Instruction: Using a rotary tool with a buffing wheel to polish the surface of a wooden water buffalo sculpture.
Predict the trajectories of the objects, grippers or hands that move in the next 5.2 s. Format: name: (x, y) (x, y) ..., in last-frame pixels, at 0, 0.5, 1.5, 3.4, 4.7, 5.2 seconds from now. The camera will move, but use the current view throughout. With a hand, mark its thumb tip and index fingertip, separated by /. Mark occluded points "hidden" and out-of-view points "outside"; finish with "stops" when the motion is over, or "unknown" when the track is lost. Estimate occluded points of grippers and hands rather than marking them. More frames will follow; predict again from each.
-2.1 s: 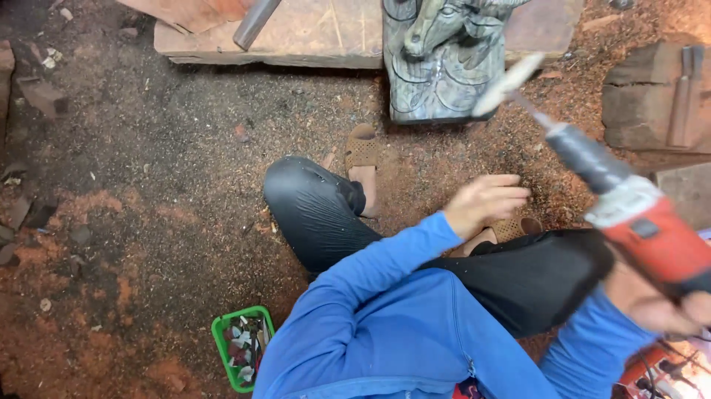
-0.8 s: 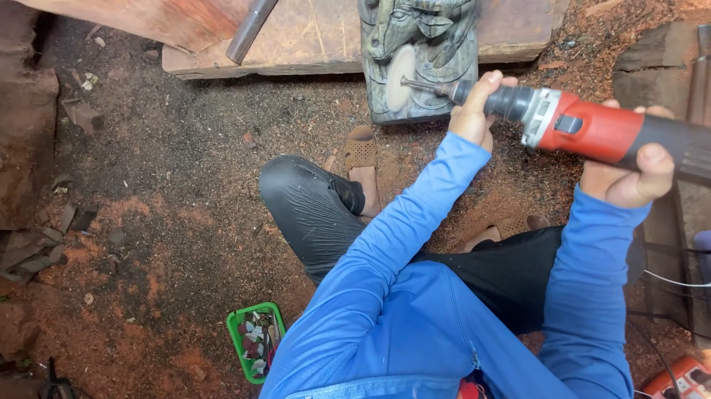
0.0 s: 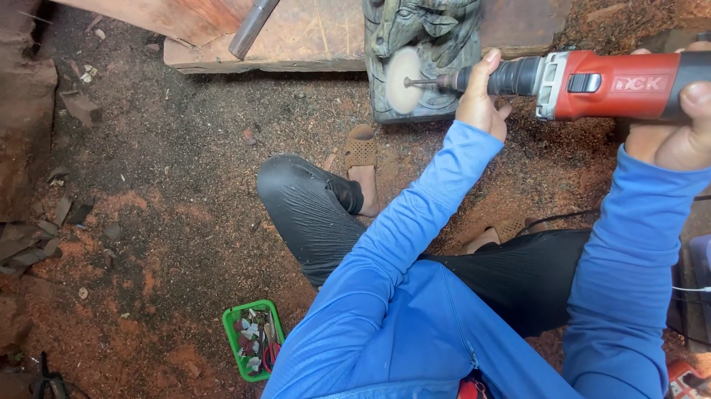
red and black rotary tool with buffing wheel: (578, 85) (580, 92) (570, 120) (570, 33) (519, 182) (499, 194)
left hand: (488, 59)/(501, 62) (490, 66)/(503, 71) (490, 86)/(501, 84) (475, 43)/(494, 39) (473, 128)/(468, 115) (453, 146)/(447, 129)
right hand: (691, 95)/(693, 53) (692, 99)/(690, 60) (663, 136)/(657, 101) outside (566, 218)/(571, 185) (544, 229)/(548, 200)

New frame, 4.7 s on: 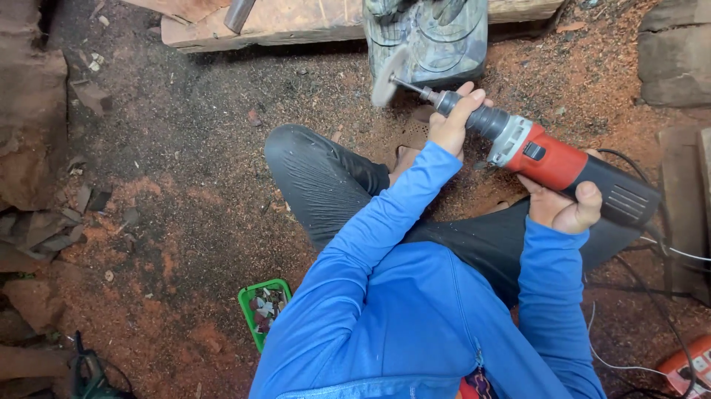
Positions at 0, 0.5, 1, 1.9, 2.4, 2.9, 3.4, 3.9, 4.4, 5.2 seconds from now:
red and black rotary tool with buffing wheel: (529, 151) (509, 165) (505, 157) (531, 133) (550, 116) (591, 4) (598, 1) (608, 7) (619, 6) (637, 14)
left hand: (476, 97)/(472, 84) (456, 118)/(450, 102) (456, 102)/(455, 84) (488, 65)/(491, 59) (487, 66)/(487, 61) outside outside outside outside outside
right hand: (583, 186)/(588, 150) (559, 199)/(562, 168) (548, 200)/(560, 164) (575, 175)/(582, 142) (626, 147)/(624, 113) outside outside outside outside outside

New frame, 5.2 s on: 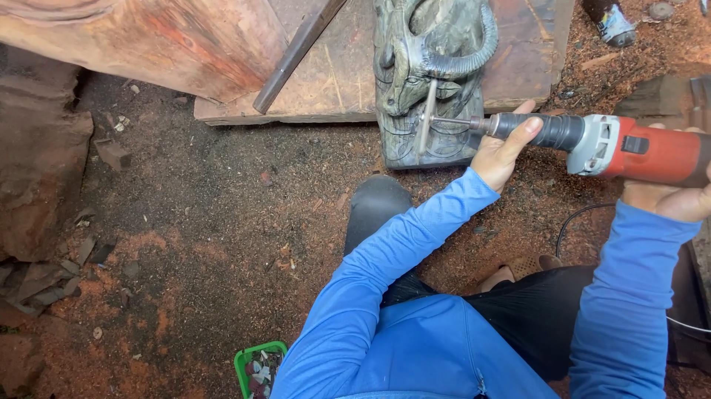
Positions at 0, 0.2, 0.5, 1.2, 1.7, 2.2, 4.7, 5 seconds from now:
red and black rotary tool with buffing wheel: (624, 147) (636, 158) (634, 161) (613, 144) (571, 144) (556, 186) (514, 264) (455, 231)
left hand: (532, 126)/(529, 105) (549, 130)/(542, 104) (546, 131)/(541, 103) (524, 122)/(519, 96) (486, 132)/(485, 108) (463, 134)/(500, 129) (400, 235)/(397, 218) (435, 163)/(449, 143)
right hand: outside/(692, 140) outside/(708, 148) outside/(705, 158) (702, 155)/(677, 133) (666, 150)/(640, 124) (624, 219)/(613, 176) (501, 297)/(541, 225) (455, 268)/(477, 180)

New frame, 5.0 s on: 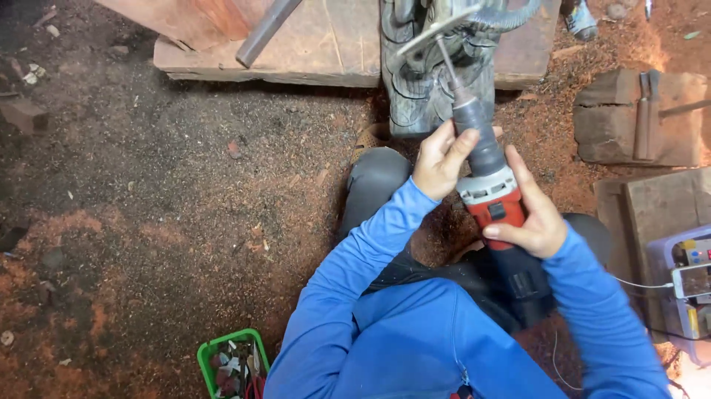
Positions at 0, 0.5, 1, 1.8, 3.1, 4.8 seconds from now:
red and black rotary tool with buffing wheel: (492, 204) (486, 181) (444, 183) (398, 166) (551, 129) outside
left hand: (483, 133)/(491, 113) (463, 133)/(474, 119) (451, 140)/(462, 130) (426, 133)/(441, 131) (549, 204)/(534, 195) (642, 268)/(651, 281)
right hand: (484, 241)/(511, 153) (503, 227)/(505, 143) (484, 239)/(494, 154) (444, 233)/(457, 150) (491, 293)/(510, 259) (635, 188)/(668, 180)

